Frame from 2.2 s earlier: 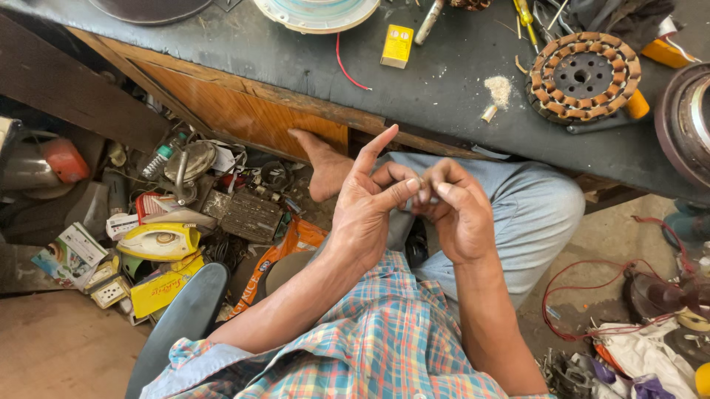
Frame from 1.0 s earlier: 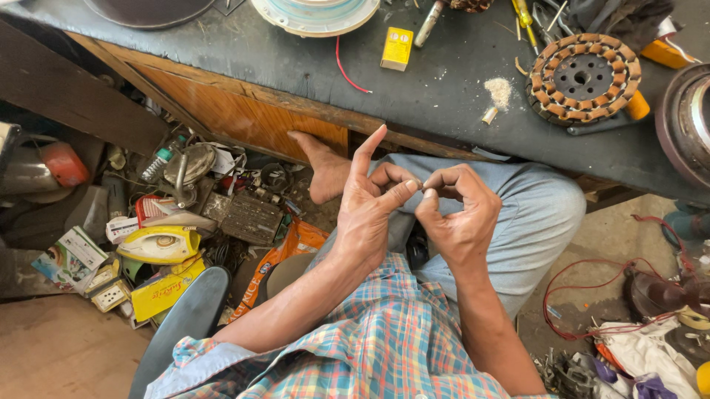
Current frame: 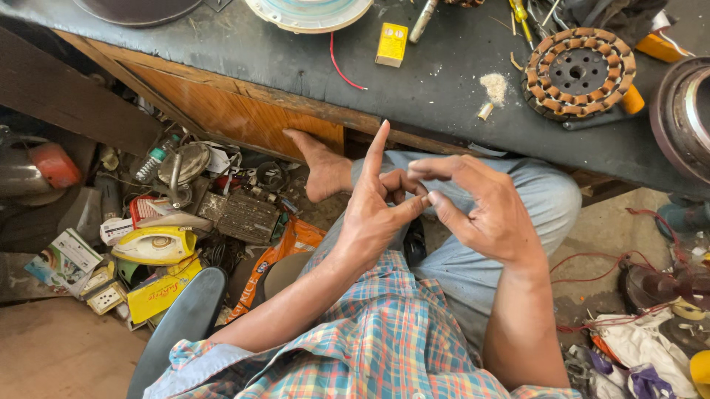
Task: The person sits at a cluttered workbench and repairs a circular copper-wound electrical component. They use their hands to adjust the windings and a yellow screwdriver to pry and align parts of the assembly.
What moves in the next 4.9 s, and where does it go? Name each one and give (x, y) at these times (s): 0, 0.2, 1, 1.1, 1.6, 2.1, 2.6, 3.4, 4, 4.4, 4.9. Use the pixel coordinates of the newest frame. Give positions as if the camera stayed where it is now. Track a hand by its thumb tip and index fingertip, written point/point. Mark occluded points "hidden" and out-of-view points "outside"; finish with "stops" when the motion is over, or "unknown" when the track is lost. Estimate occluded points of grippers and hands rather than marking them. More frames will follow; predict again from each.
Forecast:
copper-wound stator with metal shaft: (459, 2) (459, 2) (459, 2) outside outside (509, 25) (511, 34) (489, 47) (485, 47) (486, 43) (489, 39)
left hand: (426, 201)/(381, 123) (427, 205)/(387, 118) (439, 21)/outside outside (501, 29)/outside (477, 107)/outside (465, 109)/outside (490, 56)/outside (483, 42)/outside (488, 35)/outside (486, 29)/outside
right hand: (433, 196)/(422, 167) (441, 197)/(435, 169) (503, 174)/(515, 144) (511, 176)/(522, 147) (527, 176)/(540, 148) (538, 168)/(559, 143) (528, 142)/(558, 113) (502, 43)/(529, 15) (498, 47)/(522, 22) (504, 45)/(520, 21) (498, 31)/(503, 21)

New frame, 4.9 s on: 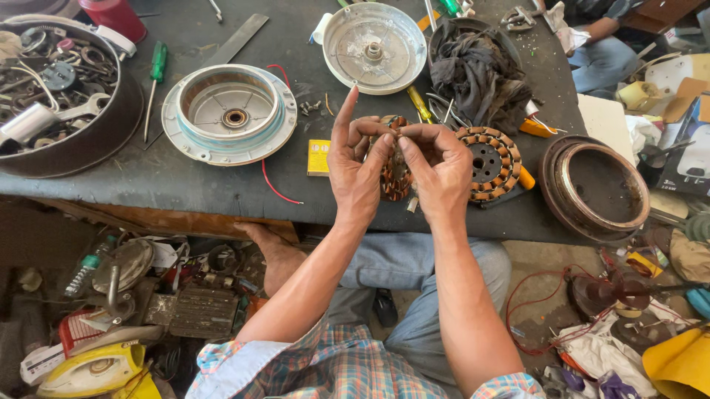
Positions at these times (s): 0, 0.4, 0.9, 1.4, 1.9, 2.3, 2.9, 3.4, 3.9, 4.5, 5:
left hand: (392, 139)/(354, 91) (391, 136)/(352, 87) (397, 143)/(364, 91) (393, 139)/(366, 83) (394, 140)/(369, 83) (394, 141)/(367, 84) (391, 144)/(379, 84) (389, 140)/(366, 77) stops
right hand: (401, 141)/(404, 131) (402, 138)/(405, 129) (402, 135)/(414, 119) (403, 133)/(419, 109) (405, 131)/(419, 108) (401, 139)/(405, 135) (403, 131)/(399, 137) (406, 127)/(397, 138) (402, 140)/(405, 128) (406, 140)/(411, 139) (415, 143)/(420, 130)

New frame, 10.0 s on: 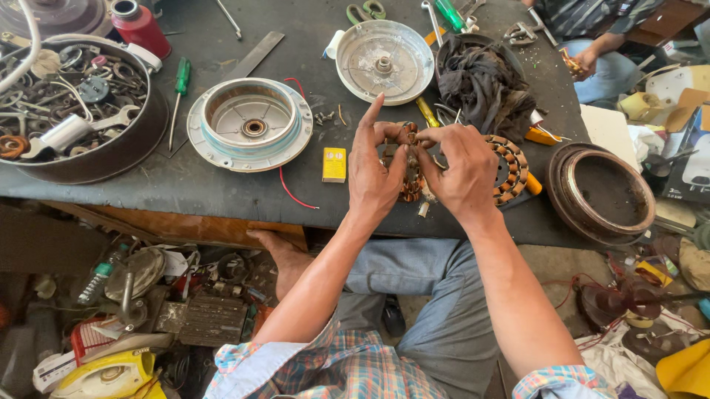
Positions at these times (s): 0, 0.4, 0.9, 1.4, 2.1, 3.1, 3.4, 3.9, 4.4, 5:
right hand: (420, 146)/(423, 138) (415, 148)/(420, 144) (423, 144)/(425, 137) (416, 151)/(419, 143) (419, 149)/(423, 140) (420, 151)/(423, 138) (417, 153)/(419, 144) (419, 153)/(421, 142) (419, 148)/(418, 151) (417, 152)/(421, 144)

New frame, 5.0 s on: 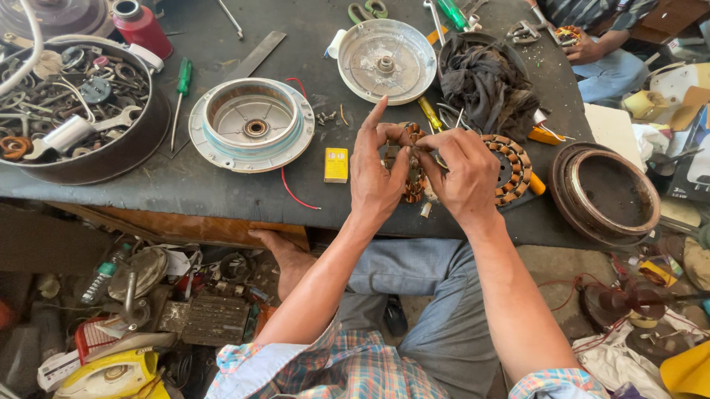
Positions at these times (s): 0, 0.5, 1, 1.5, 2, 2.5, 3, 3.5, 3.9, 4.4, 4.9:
right hand: (418, 151)/(423, 143) (418, 146)/(420, 148) (417, 153)/(421, 144) (420, 149)/(421, 149) (418, 153)/(424, 143) (417, 148)/(422, 145) (418, 152)/(423, 142) (416, 149)/(422, 145) (424, 144)/(424, 141) (415, 151)/(418, 146) (417, 146)/(414, 156)

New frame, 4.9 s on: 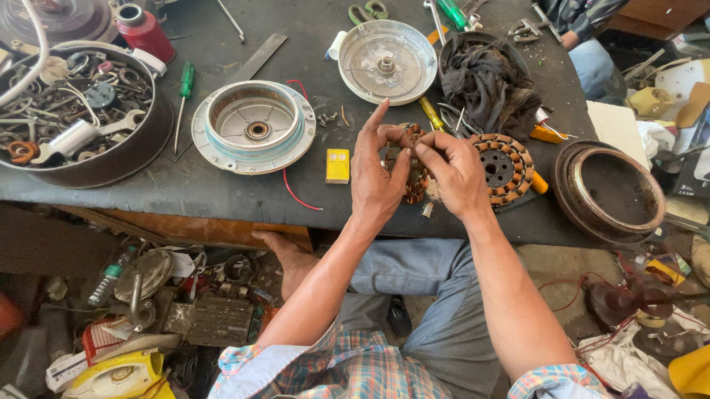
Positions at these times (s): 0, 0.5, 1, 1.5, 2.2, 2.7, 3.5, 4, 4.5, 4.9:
copper-wound stator with metal shaft: (410, 164) (410, 164) (412, 164) (411, 164) (412, 164) (411, 165) (416, 165) (424, 171) stops
left hand: (405, 153)/(382, 102) (405, 153)/(382, 102) (406, 153)/(384, 102) (405, 154)/(384, 104) (406, 154)/(384, 104) (404, 155)/(382, 103) (412, 160)/(368, 106) stops
right hand: (420, 146)/(417, 155) (420, 151)/(423, 144) (422, 149)/(422, 153) (419, 153)/(424, 147) (425, 143)/(424, 141) (418, 152)/(422, 143) (427, 152)/(427, 135) stops

